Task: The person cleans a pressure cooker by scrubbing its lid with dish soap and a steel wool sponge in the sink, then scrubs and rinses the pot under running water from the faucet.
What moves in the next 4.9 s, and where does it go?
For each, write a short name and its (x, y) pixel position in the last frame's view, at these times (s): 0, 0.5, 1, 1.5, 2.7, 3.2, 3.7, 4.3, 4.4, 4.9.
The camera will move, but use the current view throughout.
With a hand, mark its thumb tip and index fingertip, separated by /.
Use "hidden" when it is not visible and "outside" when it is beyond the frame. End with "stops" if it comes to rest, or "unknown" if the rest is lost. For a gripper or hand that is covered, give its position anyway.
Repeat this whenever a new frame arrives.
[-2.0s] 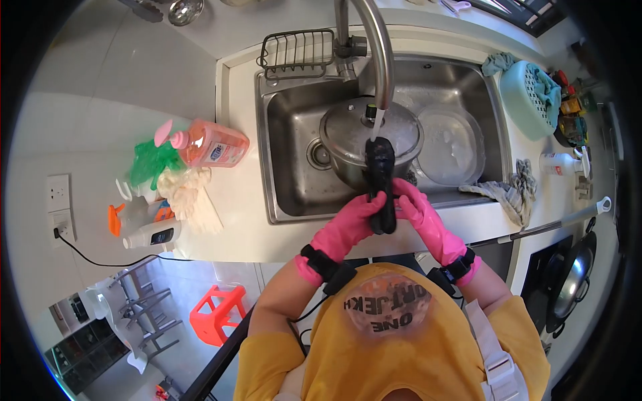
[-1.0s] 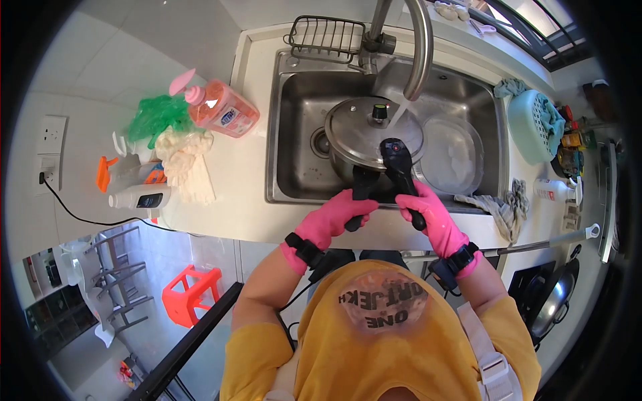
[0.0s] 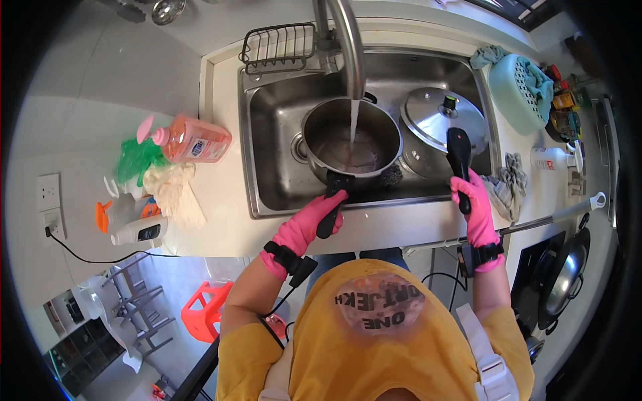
steel pressure cooker pot with black handle: (352, 140) (355, 135) (344, 147) (335, 156) (326, 149) (326, 147) (330, 141) (327, 139) (329, 142) (316, 148)
steel pressure cooker lid with black handle: (443, 120) (434, 110) stops
left hand: (339, 189)/(351, 202) (353, 176)/(370, 183) (344, 214)/(340, 219) (341, 232)/(336, 231) (334, 216)/(330, 220) (368, 193)/(367, 198) (375, 170)/(372, 174) (349, 168)/(381, 191) (354, 183)/(372, 201) (341, 234)/(336, 228)
right hand: (457, 179)/(457, 179) (450, 154)/(450, 152) (455, 159)/(461, 147) (335, 143)/(333, 138) (340, 165)/(338, 158) (335, 176)/(339, 160) (370, 148)/(363, 134) (346, 147)/(349, 154) (344, 157)/(353, 161) (369, 144)/(363, 144)

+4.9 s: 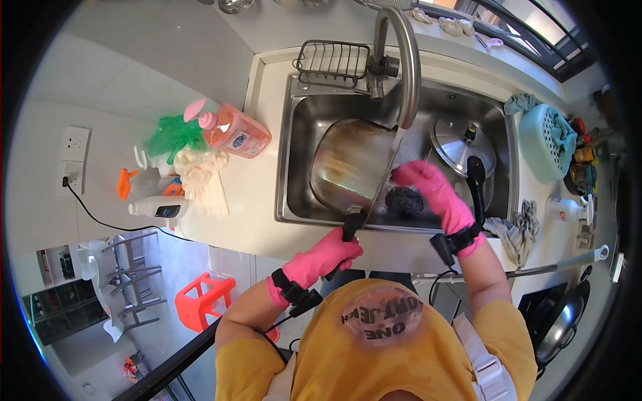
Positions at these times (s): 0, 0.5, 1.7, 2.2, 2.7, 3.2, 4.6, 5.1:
steel pressure cooker pot with black handle: (353, 165) (359, 171) (319, 166) (321, 159) (277, 166) (277, 166) (364, 175) (367, 175)
steel wool scrubber: (404, 202) (404, 202) (386, 200) (384, 159) (209, 117) (178, 121) (341, 126) (353, 125)
left hand: (362, 250)/(357, 244) (349, 249)/(339, 233) (337, 222)/(315, 214) (321, 235)/(319, 233) (191, 115)/(173, 92) (208, 113)/(193, 91) (347, 220)/(343, 219) (347, 221)/(346, 214)
right hand: (404, 170)/(397, 170) (368, 105)/(356, 96) (406, 219)/(389, 203) (411, 155)/(405, 149) (279, 103)/(270, 89) (260, 104)/(252, 89) (361, 150)/(358, 147) (373, 141)/(371, 138)

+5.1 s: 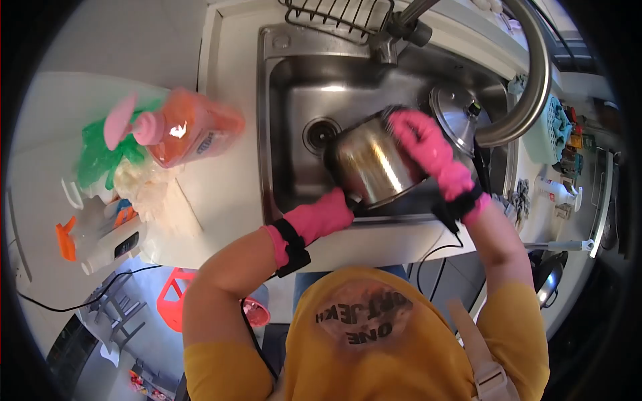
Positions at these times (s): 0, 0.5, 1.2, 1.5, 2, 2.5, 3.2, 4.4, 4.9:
steel pressure cooker pot with black handle: (374, 160) (366, 163) (383, 157) (379, 155) (384, 172) (372, 159) (370, 156) (441, 164) (435, 205)
steel wool scrubber: (395, 118) (371, 120) (398, 109) (390, 139) (413, 110) (414, 111) (417, 128) (440, 139) (404, 156)
left hand: (348, 213)/(343, 201) (355, 216)/(346, 206) (351, 214)/(348, 194) (350, 210)/(346, 190) (342, 210)/(341, 190) (338, 210)/(336, 193) (326, 207)/(327, 193) (410, 222)/(397, 239) (405, 255)/(386, 268)
right hand: (395, 126)/(391, 121) (373, 136)/(366, 130) (404, 118)/(395, 109) (398, 148)/(389, 135) (415, 125)/(405, 119) (417, 124)/(402, 118) (420, 131)/(418, 127) (443, 151)/(438, 137) (411, 182)/(405, 177)

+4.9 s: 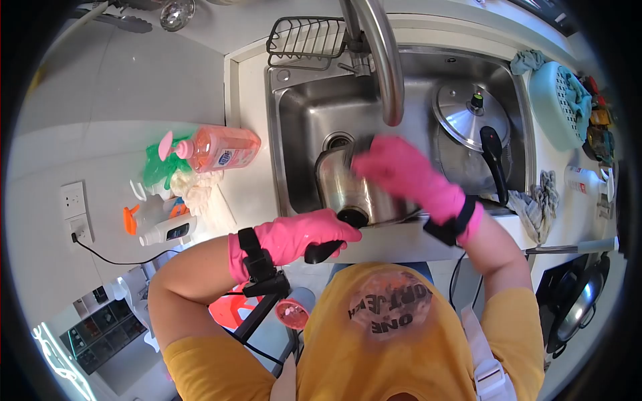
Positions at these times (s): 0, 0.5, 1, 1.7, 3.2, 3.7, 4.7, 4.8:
steel pressure cooker pot with black handle: (359, 185) (346, 158) (346, 158) (335, 142) (331, 142) (332, 146) (351, 155) (344, 150)
steel wool scrubber: (359, 152) (377, 173) (378, 127) (311, 158) (326, 135) (308, 125) (360, 122) (355, 151)
left hand: (361, 238)/(343, 248) (340, 227)/(331, 220) (326, 228)/(315, 199) (321, 212)/(299, 185) (321, 212)/(295, 185) (320, 210)/(294, 184) (344, 215)/(339, 207) (346, 212)/(340, 208)
right hand: (369, 174)/(364, 170) (378, 198)/(371, 190) (380, 134)/(377, 129) (321, 179)/(313, 176) (338, 148)/(331, 143) (317, 141)/(310, 136) (376, 153)/(362, 141) (374, 176)/(358, 171)

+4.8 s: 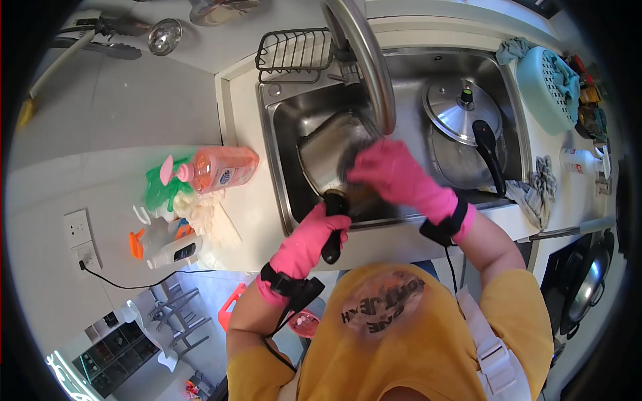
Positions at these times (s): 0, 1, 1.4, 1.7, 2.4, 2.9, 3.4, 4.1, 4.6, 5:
steel pressure cooker pot with black handle: (341, 160) (367, 163) (372, 166) (367, 166) (361, 178) (355, 181) (358, 179) (355, 181) (350, 186) (344, 194)
steel wool scrubber: (352, 160) (418, 121) (401, 109) (395, 116) (382, 131) (369, 171) (398, 147) (344, 156) (342, 191) (338, 186)
left hand: (349, 220)/(342, 217) (356, 224)/(358, 227) (372, 229)/(371, 229) (379, 234)/(382, 224) (383, 253)/(379, 247) (373, 254)/(372, 251) (373, 252)/(374, 242) (375, 250)/(374, 236) (373, 250)/(370, 239) (368, 251)/(367, 241)
right hand: (372, 183)/(356, 179) (420, 134)/(421, 119) (391, 137)/(383, 126) (387, 142)/(380, 132) (385, 143)/(382, 137) (372, 190)/(370, 186) (398, 161)/(398, 160) (357, 167)/(348, 160) (356, 198)/(347, 198) (351, 195)/(343, 195)

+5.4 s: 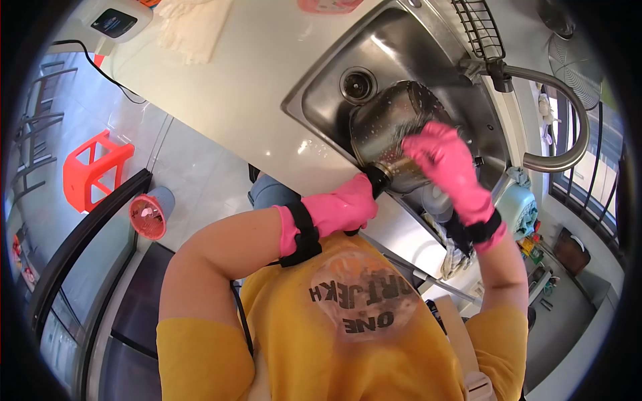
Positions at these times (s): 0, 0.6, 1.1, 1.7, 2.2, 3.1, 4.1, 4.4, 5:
steel pressure cooker pot with black handle: (393, 133) (397, 136) (414, 137) (417, 134) (427, 133) (411, 119) (405, 116) stops
steel wool scrubber: (409, 133) (417, 130) (407, 170) (463, 153) (425, 160) (475, 106) (469, 104) (458, 106) (457, 122)
left hand: (374, 206)/(369, 195) (375, 208)/(369, 200) (376, 211)/(371, 195) (380, 211)/(373, 195) (390, 218)/(381, 197) (370, 197)/(363, 185) (368, 191)/(356, 183) (365, 187)/(351, 181) (361, 189)/(349, 181)
right hand: (414, 148)/(411, 142) (409, 152)/(401, 144) (389, 183)/(395, 167) (456, 160)/(463, 153) (416, 166)/(421, 161) (469, 122)/(468, 112) (465, 116)/(460, 107) (447, 121)/(444, 117) (447, 134)/(445, 134)

